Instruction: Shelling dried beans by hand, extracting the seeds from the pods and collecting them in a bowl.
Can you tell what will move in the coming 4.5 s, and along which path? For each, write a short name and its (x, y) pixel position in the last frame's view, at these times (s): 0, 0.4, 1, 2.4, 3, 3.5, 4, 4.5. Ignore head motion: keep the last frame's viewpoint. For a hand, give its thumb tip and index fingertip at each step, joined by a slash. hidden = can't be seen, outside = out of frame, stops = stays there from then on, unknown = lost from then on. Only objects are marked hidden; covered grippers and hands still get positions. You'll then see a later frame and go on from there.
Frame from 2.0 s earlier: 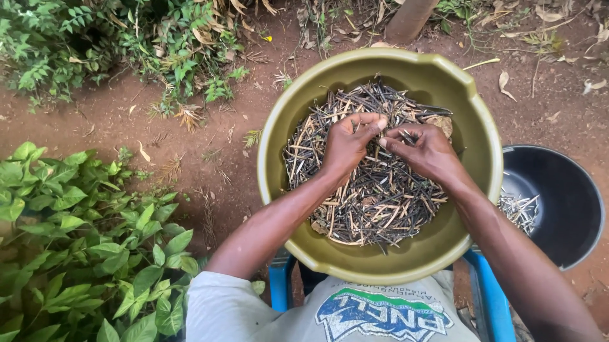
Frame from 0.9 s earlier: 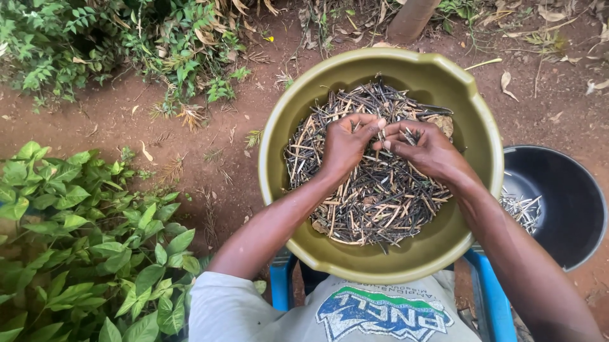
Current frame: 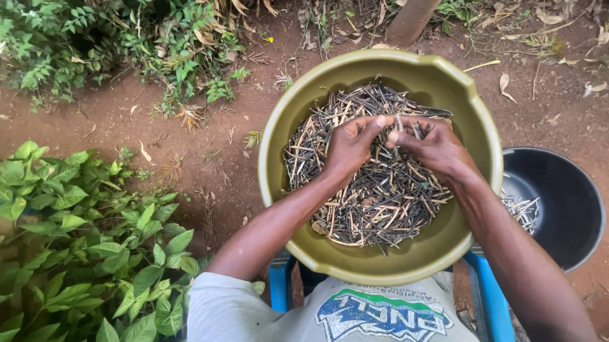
left hand: (377, 122)/(384, 118) (367, 117)/(388, 123) (366, 111)/(389, 121) (385, 128)/(387, 122) (384, 125)/(387, 120) (385, 133)/(383, 127) (386, 127)/(385, 126) (385, 127)/(387, 127)
right hand: (392, 136)/(388, 123) (419, 121)/(410, 112) (385, 149)/(382, 144) (383, 144)/(389, 132) (385, 141)/(391, 126) (395, 144)/(395, 136) (394, 130)/(392, 120) (395, 127)/(398, 130)

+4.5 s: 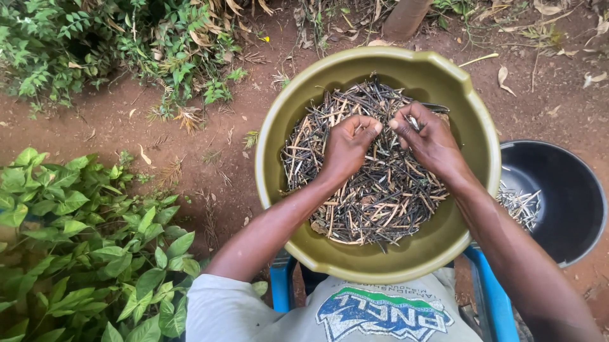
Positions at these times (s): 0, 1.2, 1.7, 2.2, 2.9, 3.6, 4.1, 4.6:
olive green plastic basin: (378, 164) (378, 164) (378, 164) (378, 164) (392, 160) (378, 158) stops
handful of empty bean husks: (413, 123) (410, 134) (400, 131) (559, 121) hidden hidden hidden hidden
left hand: (381, 125)/(382, 125) (347, 109)/(373, 113) (362, 112)/(389, 111) (368, 132)/(365, 150) (285, 108)/(281, 93) (287, 97)/(283, 82) (350, 182)/(359, 143) (347, 152)/(346, 141)
right hand: (391, 125)/(393, 127) (381, 142)/(383, 125) (378, 137)/(374, 132) (533, 120)/(525, 116) (554, 150)/(553, 141) (366, 171)/(359, 166) (421, 183)/(413, 157) (402, 220)/(383, 194)

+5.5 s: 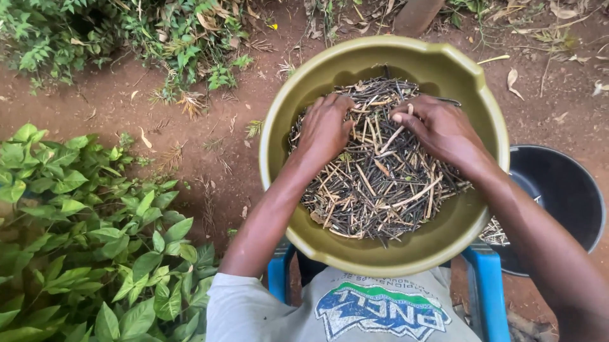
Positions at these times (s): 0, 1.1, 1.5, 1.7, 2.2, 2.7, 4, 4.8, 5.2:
bunch of dried bean pods: (350, 114) (378, 114) (370, 110) (351, 111) (348, 112) (369, 118) (371, 118) (358, 112) (359, 113)
left hand: (352, 128)/(353, 110) (396, 129)/(393, 118) (375, 104)/(384, 114) (351, 100)/(366, 111) (349, 92)/(366, 101) (378, 110)/(385, 123) (386, 126)/(386, 117) (366, 100)/(373, 112) (369, 104)/(375, 114)
right hand: (398, 118)/(394, 116) (394, 130)/(393, 124) (377, 127)/(369, 117) (361, 144)/(361, 107) (369, 147)/(360, 119) (383, 131)/(385, 119) (396, 134)/(393, 122) (404, 114)/(403, 90) (378, 137)/(386, 98)

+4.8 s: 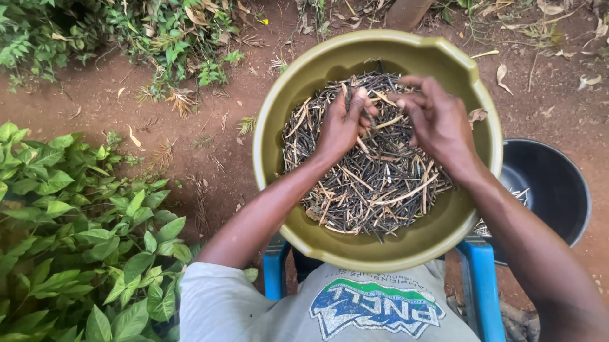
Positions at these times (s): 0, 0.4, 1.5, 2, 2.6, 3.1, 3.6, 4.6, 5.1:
bunch of dried bean pods: (353, 106) (355, 107) (353, 104) (379, 119) (348, 107) (357, 113) (333, 101) (336, 99) (355, 108)
left hand: (361, 94)/(368, 106) (364, 98)/(370, 108) (372, 105)/(373, 104) (387, 137)/(389, 127) (360, 103)/(367, 103) (376, 112)/(380, 117) (348, 91)/(353, 104) (353, 94)/(356, 97) (379, 109)/(375, 114)
right hand: (400, 107)/(399, 82) (374, 131)/(381, 91) (392, 132)/(402, 148) (385, 143)/(386, 149) (395, 151)/(391, 140) (384, 149)/(385, 117) (411, 96)/(413, 98) (405, 121)/(406, 109) (371, 141)/(385, 79)

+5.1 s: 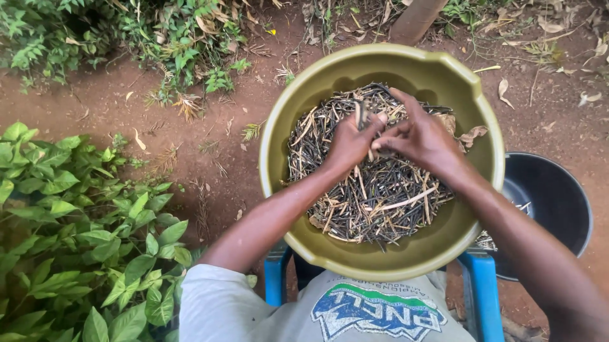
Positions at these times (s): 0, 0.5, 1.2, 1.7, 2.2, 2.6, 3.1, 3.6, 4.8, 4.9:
bunch of dried bean pods: (362, 118) (320, 100) (343, 105) (315, 98) (361, 115) (358, 113) stops
left hand: (385, 119)/(380, 124) (334, 93)/(334, 96) (361, 98)/(360, 105) (326, 86)/(330, 90) (383, 119)/(375, 116) (376, 113)/(369, 121) (361, 116)/(363, 123) (373, 113)/(362, 113) (369, 109)/(364, 112) (377, 116)/(371, 117)
right hand: (376, 150)/(391, 91) (389, 123)/(390, 121) (380, 128)/(378, 106) (358, 129)/(370, 124) (383, 131)/(388, 130) (378, 134)/(377, 121) (424, 147)/(415, 146) (401, 134)/(400, 126) (411, 165)/(408, 159) (417, 151)/(414, 146)

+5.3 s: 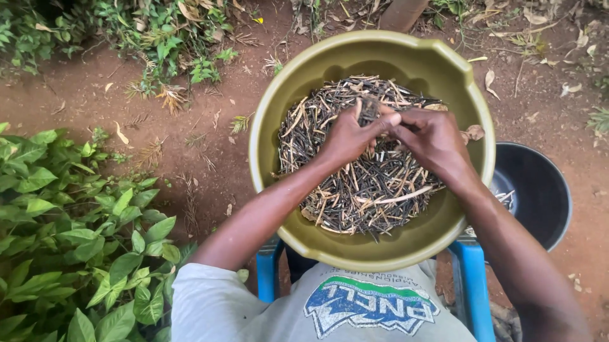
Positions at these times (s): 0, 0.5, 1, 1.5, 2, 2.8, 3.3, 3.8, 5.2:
bunch of dried bean pods: (368, 111) (346, 101) (343, 99) (359, 112) (347, 101) (347, 99) (361, 110) (359, 111) (364, 114)
left hand: (388, 123)/(383, 120) (371, 97)/(370, 103) (361, 99)/(356, 102) (370, 115)/(367, 115) (358, 98)/(356, 99) (359, 97)/(358, 101) (372, 102)/(370, 105) (373, 117)/(371, 117) (375, 127)/(374, 124)
right hand: (389, 125)/(385, 126) (419, 150)/(414, 154) (398, 133)/(399, 127) (381, 129)/(380, 128) (388, 130)/(380, 122) (394, 117)/(394, 113) (390, 123)/(389, 117) (386, 122)/(387, 117) (395, 123)/(393, 117)

